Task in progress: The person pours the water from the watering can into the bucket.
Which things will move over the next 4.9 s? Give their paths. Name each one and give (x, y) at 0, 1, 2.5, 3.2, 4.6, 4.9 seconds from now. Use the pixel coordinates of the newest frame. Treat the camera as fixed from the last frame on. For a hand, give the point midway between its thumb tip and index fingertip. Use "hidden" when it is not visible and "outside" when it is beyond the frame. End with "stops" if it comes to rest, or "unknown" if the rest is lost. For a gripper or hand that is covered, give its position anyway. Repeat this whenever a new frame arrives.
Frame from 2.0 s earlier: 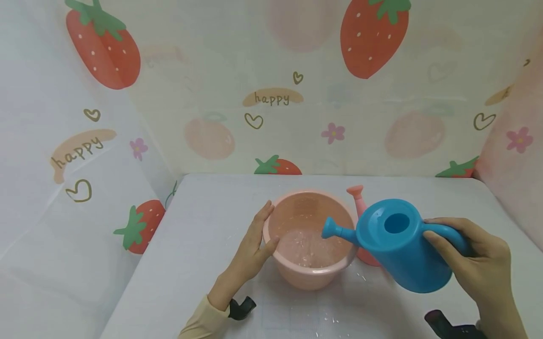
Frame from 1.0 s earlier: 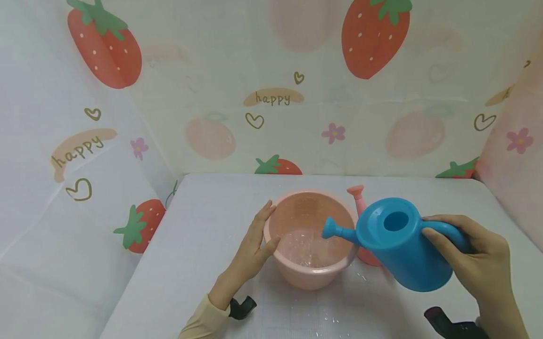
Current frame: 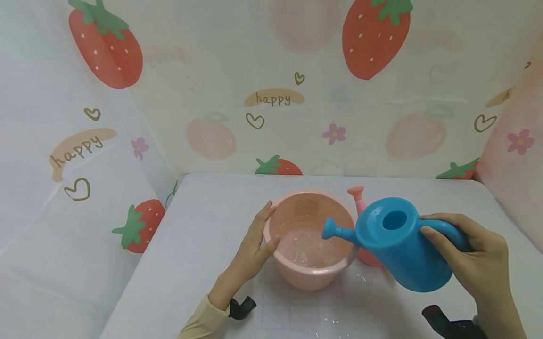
right hand: (413, 218) (407, 216) (402, 213) stops

